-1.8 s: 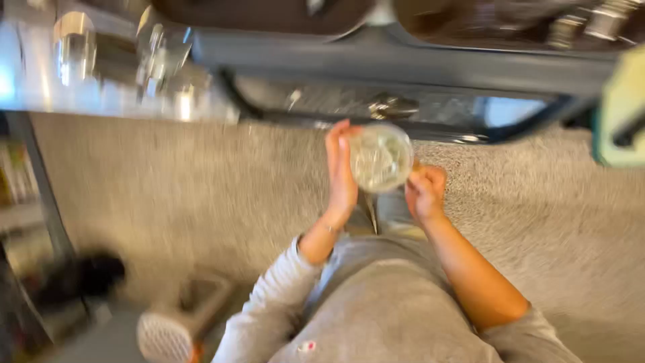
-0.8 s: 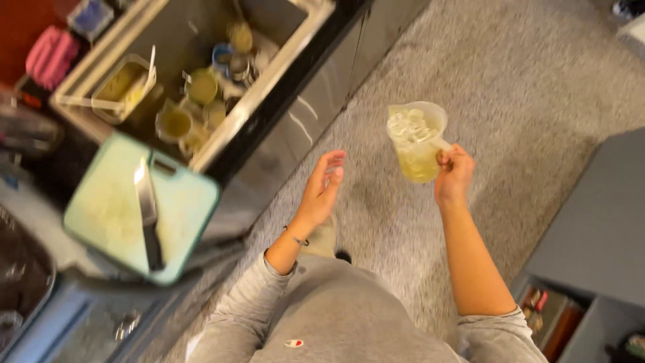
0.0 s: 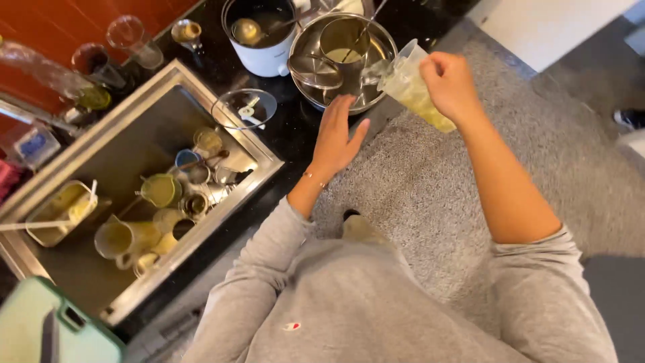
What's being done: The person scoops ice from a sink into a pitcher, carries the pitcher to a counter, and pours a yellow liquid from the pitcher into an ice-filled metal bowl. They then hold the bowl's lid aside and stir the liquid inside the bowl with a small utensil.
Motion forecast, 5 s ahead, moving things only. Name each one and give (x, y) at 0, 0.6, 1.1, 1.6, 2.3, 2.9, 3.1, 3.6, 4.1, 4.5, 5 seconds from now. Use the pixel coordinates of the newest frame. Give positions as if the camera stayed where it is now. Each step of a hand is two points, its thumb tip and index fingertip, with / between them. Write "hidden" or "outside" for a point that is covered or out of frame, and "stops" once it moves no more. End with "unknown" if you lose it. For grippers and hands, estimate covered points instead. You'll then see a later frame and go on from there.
clear plastic pitcher: (415, 87) (438, 38) (439, 10) (456, 112) outside outside outside hidden hidden hidden outside
large metal bowl: (343, 63) (343, 63) (353, 71) (362, 77) stops
left hand: (367, 123)/(352, 97) (386, 94)/(361, 75) (370, 111)/(350, 112) (364, 163)/(357, 154) outside outside outside outside outside outside outside
right hand: (427, 57)/(431, 74) (388, 39)/(399, 43) (411, 66)/(419, 59) (506, 103)/(504, 124) outside outside outside outside outside outside outside

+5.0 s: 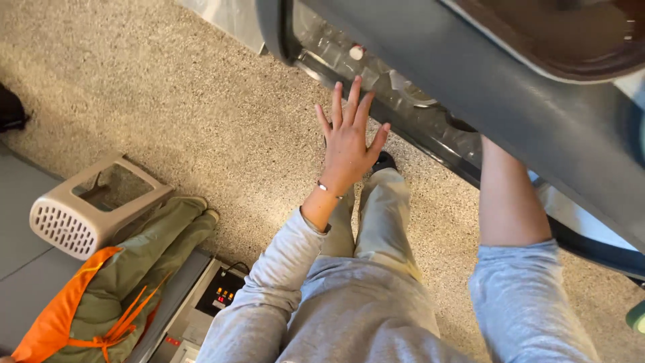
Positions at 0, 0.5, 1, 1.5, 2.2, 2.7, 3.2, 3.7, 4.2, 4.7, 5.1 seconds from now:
clear plastic pitcher: (415, 89) (419, 110) (525, 273) outside outside outside outside outside outside outside outside
left hand: (386, 125)/(370, 90) (387, 80)/(400, 62) (567, 296)/(580, 266) outside outside outside outside outside outside outside outside
right hand: (462, 80)/(468, 64) (446, 148)/(446, 156) (526, 300)/(506, 296) outside outside outside outside outside outside outside outside

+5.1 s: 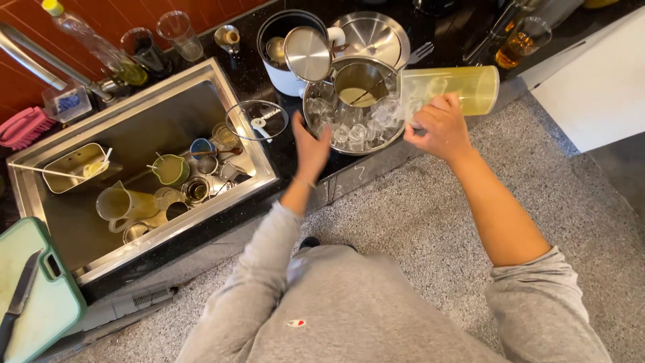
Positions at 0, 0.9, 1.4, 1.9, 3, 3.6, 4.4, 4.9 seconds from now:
clear plastic pitcher: (447, 92) (445, 86) (435, 80) (437, 94) outside outside hidden hidden
steel jug with hinged lid: (359, 87) (364, 100) (360, 103) (361, 96) hidden hidden hidden hidden
left hand: (325, 125)/(301, 107) (337, 146)/(311, 123) (327, 143)/(299, 124) (328, 151)/(312, 141) outside outside outside outside
right hand: (410, 124)/(421, 124) (408, 127)/(420, 125) (408, 128)/(417, 124) (428, 126)/(428, 126) outside outside outside/(60, 360) outside

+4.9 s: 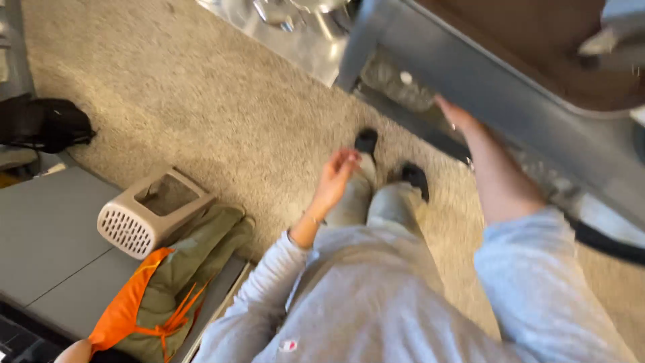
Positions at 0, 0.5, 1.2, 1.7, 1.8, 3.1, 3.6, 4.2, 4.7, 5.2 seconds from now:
clear plastic pitcher: hidden (410, 116) (394, 166) (516, 215) (578, 245) outside outside outside outside outside
gray ice machine door: hidden hidden (429, 115) (436, 79) (436, 79) hidden hidden hidden hidden hidden
left hand: (350, 161)/(354, 157) (312, 86)/(337, 76) (284, 56)/(318, 47) (393, 136)/(406, 147) (495, 172)/(500, 185) outside outside outside outside outside
right hand: (427, 111)/(431, 103) (460, 107)/(462, 99) (431, 189)/(427, 194) (543, 268)/(519, 268) (590, 297)/(561, 295) outside outside outside outside outside

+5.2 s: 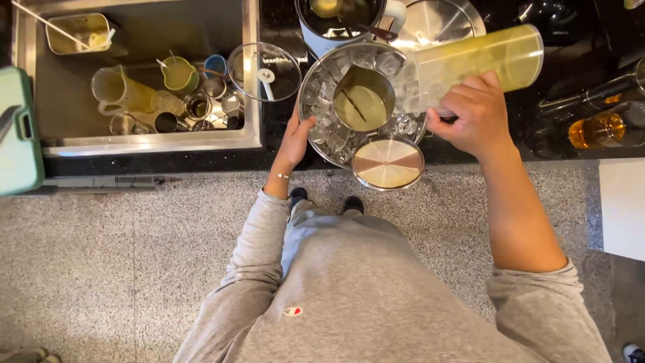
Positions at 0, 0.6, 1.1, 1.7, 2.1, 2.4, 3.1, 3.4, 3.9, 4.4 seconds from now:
clear plastic pitcher: (472, 66) (464, 87) (478, 87) (484, 70) (490, 69) (492, 71) (487, 65) (485, 82) (499, 89) (499, 89)
large metal bowl: (363, 106) (357, 99) (364, 113) (375, 112) (373, 112) (373, 117) (368, 117) (367, 113) (366, 109) (360, 110)
left hand: (312, 118)/(306, 88) (308, 121)/(293, 100) (310, 124)/(296, 98) (319, 131)/(308, 115) (336, 155)/(309, 125) (325, 143)/(313, 109) (324, 140)/(306, 120) (319, 139)/(305, 120) (313, 141)/(301, 126) (292, 151)/(275, 128)
right hand: (430, 112)/(451, 116) (459, 116)/(474, 126) (478, 119)/(489, 131) (448, 114)/(464, 119) (445, 121)/(462, 126) (446, 119)/(463, 127) (449, 114)/(467, 121) (497, 115)/(497, 128) (537, 136)/(533, 130) (389, 202)/(385, 204)

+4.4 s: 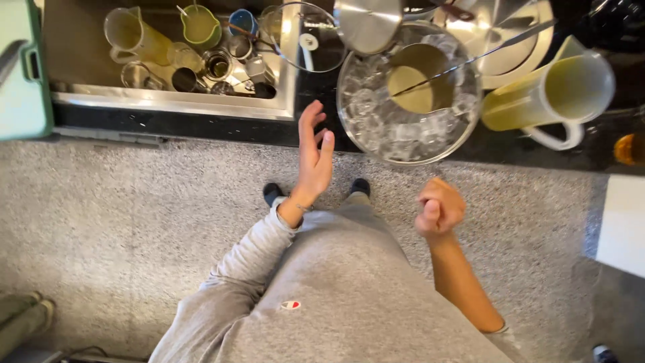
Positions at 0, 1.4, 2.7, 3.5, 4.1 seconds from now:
clear plastic pitcher: (549, 96) (497, 215) (193, 0) (210, 16) (208, 17)
left hand: (330, 133)/(315, 106) (302, 108)/(309, 108) outside outside outside
right hand: (433, 199)/(422, 200) (489, 231)/(488, 237) (201, 5)/(201, 20) (217, 16)/(217, 28) (212, 15)/(214, 30)

